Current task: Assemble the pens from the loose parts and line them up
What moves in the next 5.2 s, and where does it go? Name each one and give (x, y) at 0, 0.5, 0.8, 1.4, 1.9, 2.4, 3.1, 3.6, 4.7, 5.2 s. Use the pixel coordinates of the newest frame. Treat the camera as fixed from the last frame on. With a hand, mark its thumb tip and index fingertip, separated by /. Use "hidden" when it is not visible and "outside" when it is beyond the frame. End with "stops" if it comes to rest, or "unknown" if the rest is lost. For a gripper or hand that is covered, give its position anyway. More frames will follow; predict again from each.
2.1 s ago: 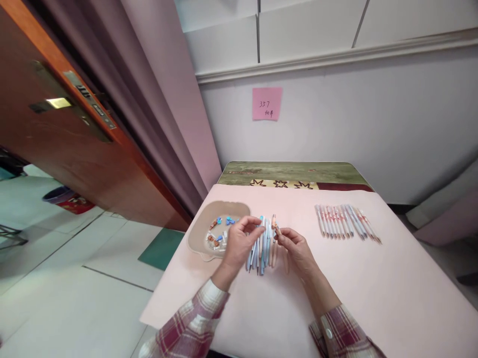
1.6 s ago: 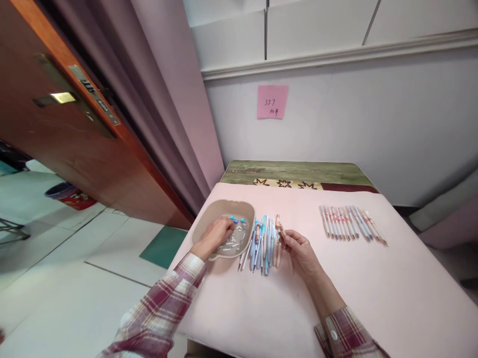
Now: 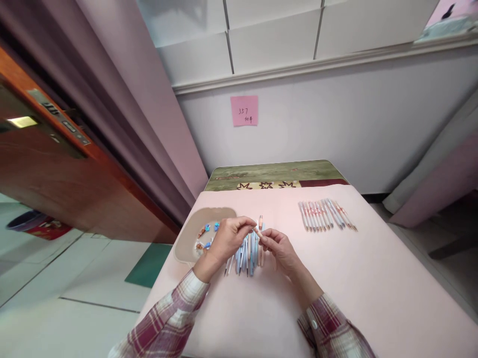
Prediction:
pink pen upper barrel with brown end: (258, 233) (259, 231) (260, 232) (236, 231) (228, 232) (218, 237) (222, 243) (231, 245) (230, 223) (234, 217)
light blue pen barrel: hidden hidden hidden hidden hidden (253, 264) (263, 266) stops
left hand: (252, 227)/(259, 228) (255, 228)/(260, 226) (259, 231)/(258, 225) (234, 229)/(234, 225) (226, 229)/(225, 227) (219, 234)/(218, 231) (225, 244)/(223, 242) (233, 246)/(232, 246) (235, 223)/(231, 224) (239, 217)/(235, 218)
right hand: (262, 239)/(260, 238) (261, 238)/(259, 238) (263, 236)/(259, 238) (274, 254)/(279, 258) (277, 253)/(280, 259) (250, 245)/(253, 245) (258, 246)/(261, 239) (286, 236)/(292, 242) (271, 233)/(272, 235) (266, 231)/(269, 232)

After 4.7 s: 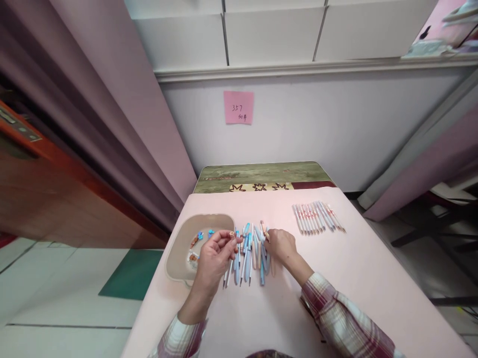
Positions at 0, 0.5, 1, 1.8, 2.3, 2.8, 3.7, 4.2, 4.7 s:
pink pen upper barrel with brown end: (235, 238) (238, 230) (242, 229) hidden hidden hidden (251, 212) (252, 220) (254, 229)
pink pen lower barrel: hidden hidden hidden (257, 237) (264, 242) (264, 241) (271, 227) (274, 230) (277, 230)
thin pen refill: hidden hidden hidden (252, 226) (255, 217) (255, 217) (267, 216) hidden hidden
left hand: (241, 239)/(235, 237) (244, 231)/(238, 231) (247, 230)/(242, 230) (253, 215)/(249, 218) (254, 201)/(249, 204) (252, 200)/(248, 203) (263, 218)/(254, 209) (253, 218)/(248, 216) (256, 226)/(255, 222)
right hand: (269, 239)/(270, 240) (265, 238)/(267, 238) (262, 235)/(263, 232) (262, 239)/(258, 234) (265, 246)/(263, 246) (264, 246)/(263, 246) (272, 233)/(267, 232) (279, 236)/(277, 237) (284, 235)/(281, 236)

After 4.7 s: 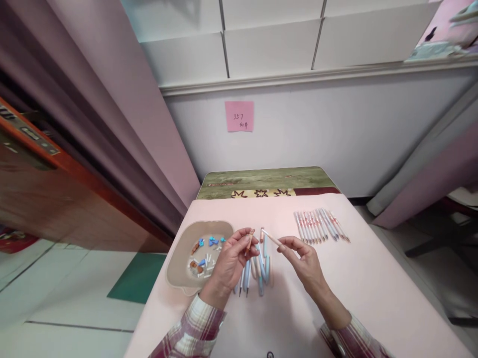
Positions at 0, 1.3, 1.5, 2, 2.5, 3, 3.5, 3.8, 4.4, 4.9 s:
pink pen upper barrel with brown end: (250, 240) (252, 238) (252, 236) (250, 236) (251, 235) (252, 236) (253, 235) (255, 235) (259, 237) (265, 237)
pink pen lower barrel: (274, 241) (276, 249) (273, 250) (269, 249) (270, 249) (269, 250) (272, 255) (268, 254) (269, 261) (272, 263)
left hand: (252, 237)/(252, 232) (255, 236)/(256, 236) (255, 236)/(256, 237) (259, 238)/(256, 237) (259, 240)/(258, 237) (260, 240)/(258, 236) (262, 241)/(260, 239) (263, 242)/(265, 244) (267, 247)/(267, 250) (198, 247)/(198, 248)
right hand: (281, 246)/(278, 247) (278, 251)/(280, 250) (276, 252)/(277, 253) (273, 254)/(277, 250) (280, 252)/(279, 262) (275, 253)/(277, 267) (272, 256)/(277, 262) (270, 257)/(270, 267) (267, 266)/(267, 264) (271, 263)/(268, 261)

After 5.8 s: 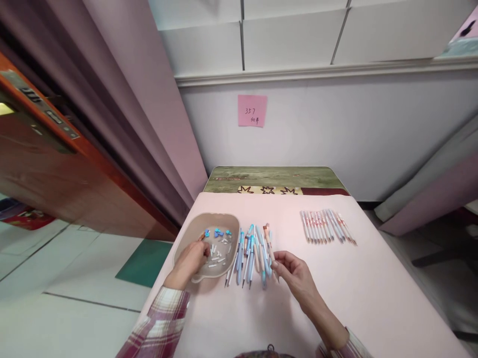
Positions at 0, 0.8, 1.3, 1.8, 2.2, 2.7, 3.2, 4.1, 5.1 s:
pink pen upper barrel with brown end: (267, 236) (261, 242) (261, 244) (271, 252) (358, 255) (361, 257) (360, 259) stops
pink pen lower barrel: (273, 262) (273, 261) (273, 264) (281, 272) (369, 279) (373, 282) (373, 285) (372, 290) (372, 290)
brown figurine pen topper: hidden (255, 231) (256, 233) (269, 242) (356, 245) (357, 246) (355, 247) stops
left hand: (202, 259)/(208, 259) (250, 226)/(251, 228) (253, 229)/(254, 232) (268, 238)/(267, 238) (276, 271)/(274, 268) (276, 287)/(272, 283) (280, 309)/(279, 314) (281, 309)/(279, 313) (278, 315)/(279, 313)
right hand: (273, 261)/(271, 261) (277, 270)/(272, 266) (277, 272)/(272, 267) (286, 275)/(282, 273) (374, 286)/(371, 283) (379, 282)/(376, 282) (356, 235)/(354, 235) (366, 239)/(364, 241) (358, 273)/(364, 271)

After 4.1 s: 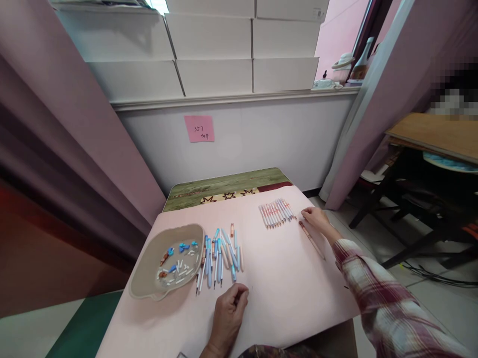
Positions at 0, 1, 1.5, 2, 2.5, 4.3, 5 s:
pink pen upper barrel with brown end: (232, 230) (232, 230) (232, 230) (232, 230) (232, 230) (249, 239) (247, 243)
left hand: (248, 292)/(249, 298) (246, 298)/(248, 298) (225, 292)/(226, 291) (228, 269)/(231, 270) (231, 239)/(231, 239) (165, 262)/(164, 263) (180, 272)/(181, 268)
right hand: (305, 215)/(306, 218) (300, 239)/(305, 238) (243, 241)/(244, 244) (246, 242)/(246, 245) (245, 241)/(245, 244) (249, 238)/(248, 235) (246, 241)/(245, 236)

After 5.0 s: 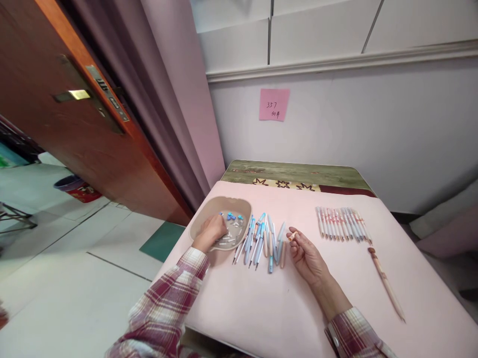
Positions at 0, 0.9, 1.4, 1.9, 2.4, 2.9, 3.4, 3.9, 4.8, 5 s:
left hand: (224, 233)/(225, 230) (285, 229)/(285, 229) (289, 233)/(290, 231) (299, 238)/(292, 237) (282, 233)/(279, 230) (225, 233)/(227, 233) (226, 235)/(229, 235) (239, 224)/(238, 224) (289, 230)/(285, 230) (288, 231)/(285, 230)
right hand: (295, 236)/(294, 230) (295, 234)/(293, 233) (293, 238)/(290, 237) (293, 238)/(288, 240) (286, 243)/(283, 239) (289, 239)/(284, 237) (288, 240)/(283, 239) (287, 240)/(282, 239) (289, 243)/(283, 239) (289, 244)/(283, 240)

